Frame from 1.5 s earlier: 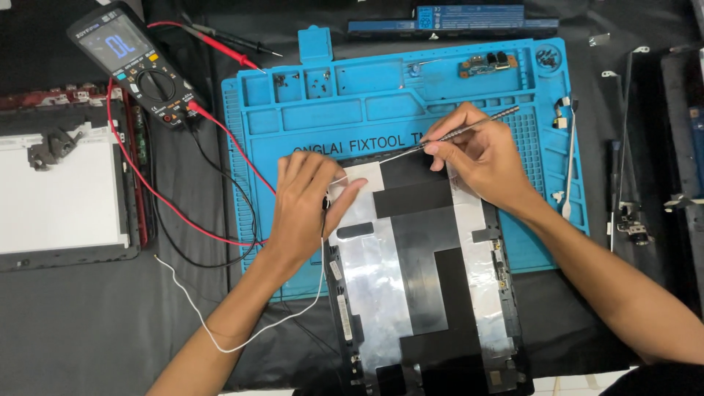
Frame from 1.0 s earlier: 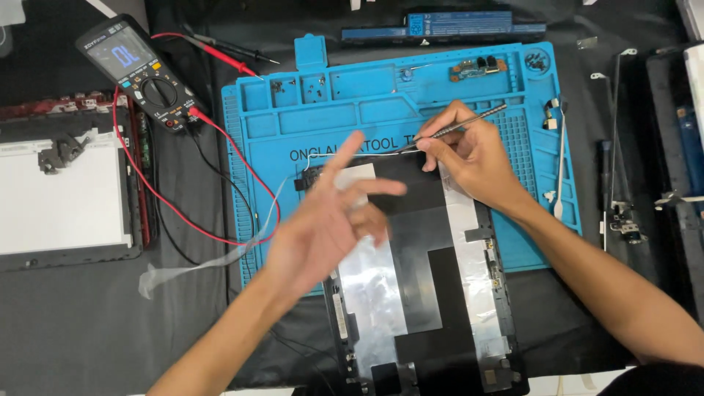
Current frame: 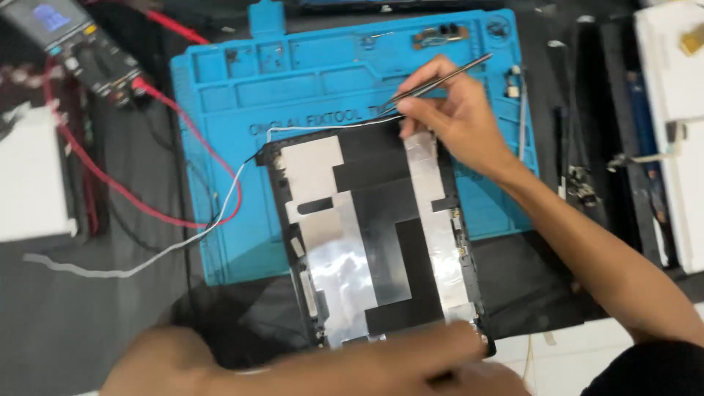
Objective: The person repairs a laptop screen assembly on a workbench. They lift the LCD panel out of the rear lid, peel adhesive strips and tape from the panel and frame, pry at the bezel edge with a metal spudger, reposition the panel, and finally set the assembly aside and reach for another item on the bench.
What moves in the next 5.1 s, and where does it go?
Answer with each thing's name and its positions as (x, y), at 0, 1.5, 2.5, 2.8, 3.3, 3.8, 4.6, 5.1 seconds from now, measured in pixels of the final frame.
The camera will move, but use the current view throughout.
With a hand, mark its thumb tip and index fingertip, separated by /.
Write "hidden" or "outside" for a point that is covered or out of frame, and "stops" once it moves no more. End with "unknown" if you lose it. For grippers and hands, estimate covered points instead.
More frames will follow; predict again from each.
metal tweezers: (438, 80) (444, 95) (437, 100) (435, 100) (442, 96) (485, 78) (462, 114) (476, 112)
thin white antenna wire: (225, 209) (159, 263) (149, 276) (148, 270) (148, 271) (246, 191) (252, 186) (254, 186)
left hand: (423, 380)/(450, 363) (340, 127)/(336, 115) (354, 110)/(354, 111) (354, 111)/(353, 114) (359, 108)/(357, 104) (377, 111)/(373, 105) (384, 111)/(384, 105) (392, 111)/(390, 102)
right hand: (401, 105)/(407, 92) (413, 113)/(411, 101) (408, 118)/(405, 105) (408, 118)/(407, 104) (415, 112)/(410, 105) (454, 87)/(456, 77) (431, 121)/(437, 105) (443, 113)/(443, 105)

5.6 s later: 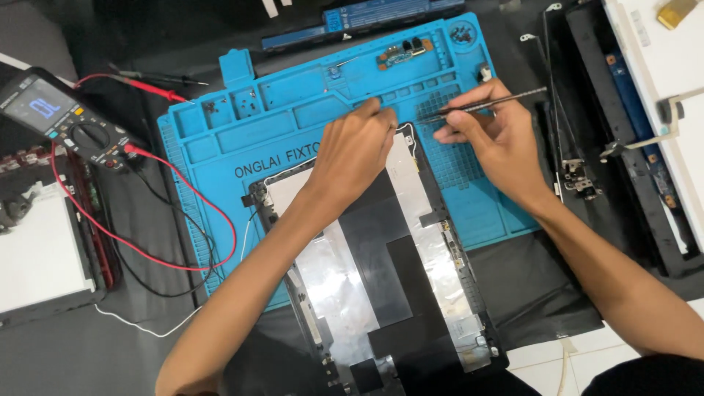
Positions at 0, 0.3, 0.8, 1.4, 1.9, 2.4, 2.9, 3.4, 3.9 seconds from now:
metal tweezers: (484, 105) (479, 105) (476, 104) (473, 104) (476, 103) (466, 111) (467, 104) (467, 100) (477, 97)
thin white antenna wire: (244, 242) (250, 248) (247, 252) (245, 252) (244, 254) (249, 235) (202, 257) (251, 198) (249, 138)
left hand: (387, 131)/(384, 130) (392, 126)/(385, 128) (384, 137)/(386, 131) (383, 140)/(389, 135) (377, 138)/(386, 123) (392, 137)/(387, 120) (248, 157)/(255, 146) (268, 186)/(290, 181) (286, 140)/(279, 138)
right hand: (454, 115)/(457, 106) (450, 117)/(452, 107) (448, 117)/(449, 107) (446, 117)/(446, 108) (447, 116)/(449, 107) (441, 126)/(442, 119) (435, 116)/(443, 115) (438, 107)/(446, 108) (448, 106)/(454, 102)

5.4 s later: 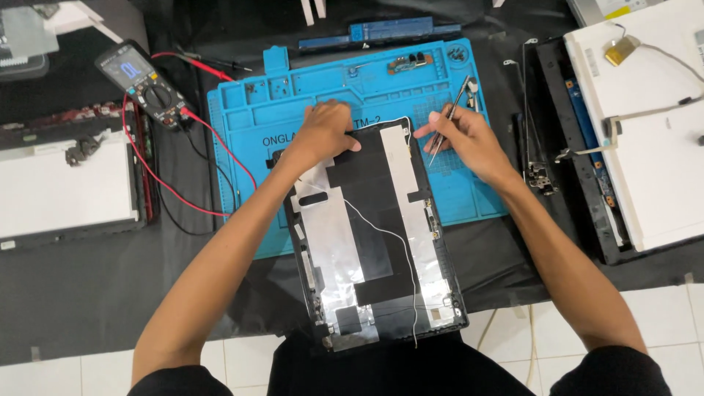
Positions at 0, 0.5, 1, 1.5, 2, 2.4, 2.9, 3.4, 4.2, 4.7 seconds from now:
black laptop rear lid with silver foil: (372, 234) (365, 239) (332, 218) (326, 164) (319, 144) (362, 189) (370, 232) (361, 233) (338, 241) (335, 242)
metal tweezers: (449, 121) (453, 123) (497, 108) (484, 179) (491, 186) (514, 132) (394, 94) (340, 130) (364, 119) (353, 135)
thin white antenna wire: (350, 205) (345, 217) (328, 236) (304, 169) (296, 159) (363, 202) (390, 254) (405, 282) (372, 279) (364, 273)
thin black antenna wire: hidden hidden hidden hidden (406, 233) hidden hidden hidden (364, 163) hidden
left hand: (357, 148)/(347, 130) (349, 147)/(337, 141) (261, 150)/(274, 146) (192, 174)/(200, 164) (207, 205)/(204, 200) (259, 279)/(264, 248) (216, 168)/(236, 150) (300, 140)/(313, 130) (286, 152)/(299, 144) (286, 150)/(300, 141)
right hand: (435, 115)/(430, 131) (442, 114)/(436, 132) (495, 106)/(496, 125) (509, 161)/(479, 177) (463, 200)/(464, 176) (476, 140)/(488, 125) (380, 126)/(380, 113) (338, 162)/(328, 146) (344, 131)/(349, 116) (335, 144)/(342, 129)

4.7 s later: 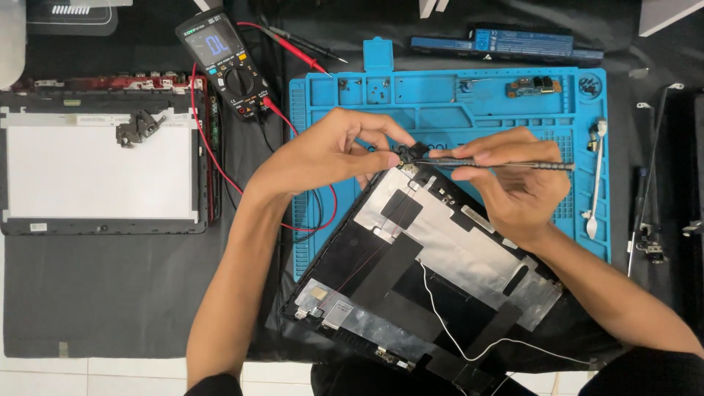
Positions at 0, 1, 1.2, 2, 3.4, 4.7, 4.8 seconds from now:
black laptop rear lid with silver foil: (427, 275) (423, 273) (420, 270) (423, 271) (441, 239) stops
metal tweezers: (495, 164) (492, 128) (495, 126) (495, 130) (550, 120) (543, 116) (544, 112)
thin black antenna wire: hidden hidden hidden (447, 154) (394, 217) (429, 156) (430, 153)
left hand: (400, 162)/(415, 149) (399, 163)/(420, 145) (399, 160)/(419, 141) (403, 156)/(422, 137) (400, 164)/(429, 131) (408, 163)/(440, 128) (409, 159)/(439, 127)
right hand: (462, 166)/(486, 154) (474, 132)/(487, 120) (483, 126)/(501, 114) (486, 129)/(504, 121) (514, 130)/(543, 113) (505, 121)/(539, 106) (508, 121)/(541, 106)

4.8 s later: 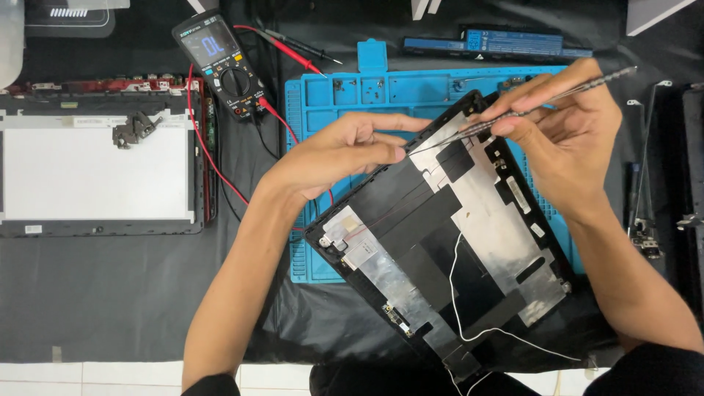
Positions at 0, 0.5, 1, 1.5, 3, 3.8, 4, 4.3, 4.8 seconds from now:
black laptop rear lid with silver foil: (440, 231) (447, 223) (453, 216) (455, 213) (455, 218) (463, 223) (461, 224) (457, 215) (475, 209)
metal tweezers: (530, 108) (539, 95) (536, 104) (525, 106) (561, 95) (497, 184) (548, 131) (534, 117) (576, 84)
thin white antenna wire: (482, 332) (481, 322) (483, 310) (485, 312) (480, 314) (491, 318) (490, 318) (491, 314) (501, 312)
thin black antenna wire: (425, 150) (409, 182) (415, 167) (419, 166) (436, 145) (443, 158) (444, 161) (413, 161) (454, 142)
left hand: (405, 156)/(433, 126) (398, 145)/(422, 127) (385, 147)/(413, 121) (392, 145)/(422, 119) (354, 149)/(418, 110) (374, 131)/(433, 104) (373, 131)/(431, 106) (364, 129)/(421, 100) (370, 128)/(423, 78)
right hand: (498, 118)/(526, 102) (503, 101)/(534, 86) (494, 115)/(527, 97) (486, 115)/(514, 100) (547, 92)/(575, 86) (473, 202)/(484, 189) (557, 131)/(585, 111) (512, 147)/(516, 133) (579, 74)/(594, 67)

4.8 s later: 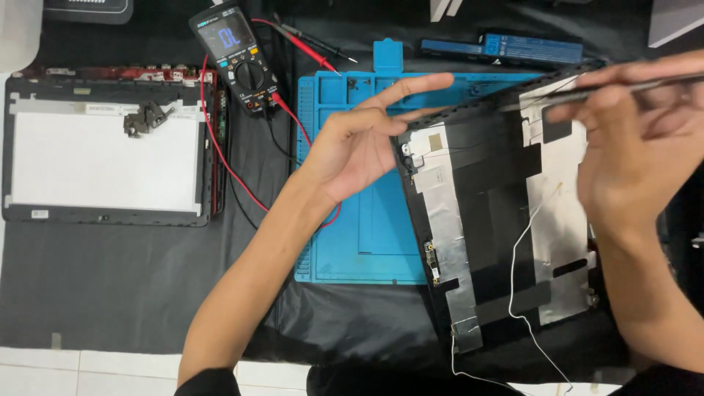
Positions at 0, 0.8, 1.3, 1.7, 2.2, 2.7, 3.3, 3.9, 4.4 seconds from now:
black laptop rear lid with silver foil: (504, 209) (511, 210) (511, 215) (512, 205) (521, 235) (509, 240) (558, 274) stops
metal tweezers: (600, 92) (497, 130) (484, 135) (549, 101) (644, 122) hidden hidden hidden hidden
thin white antenna wire: (519, 317) (519, 316) (521, 319) (527, 315) (563, 353) (565, 357) (589, 373) (691, 341) (533, 182)
thin black antenna wire: (473, 146) hidden hidden hidden hidden hidden (607, 199) (645, 192) (608, 187)
left hand: (393, 128)/(446, 81) (396, 135)/(452, 84) (396, 134)/(446, 87) (398, 130)/(446, 80) (392, 117)/(412, 105) (399, 151)/(404, 114) (437, 200)/(447, 154) (536, 289)/(598, 279) (444, 174)/(445, 174)
right hand: (603, 82)/(619, 76) (475, 131)/(497, 121) (480, 130)/(495, 124) (529, 108)/(542, 98) (611, 127)/(623, 108) (658, 108)/(651, 108) (643, 135)/(609, 144) (657, 147)/(622, 155) unknown

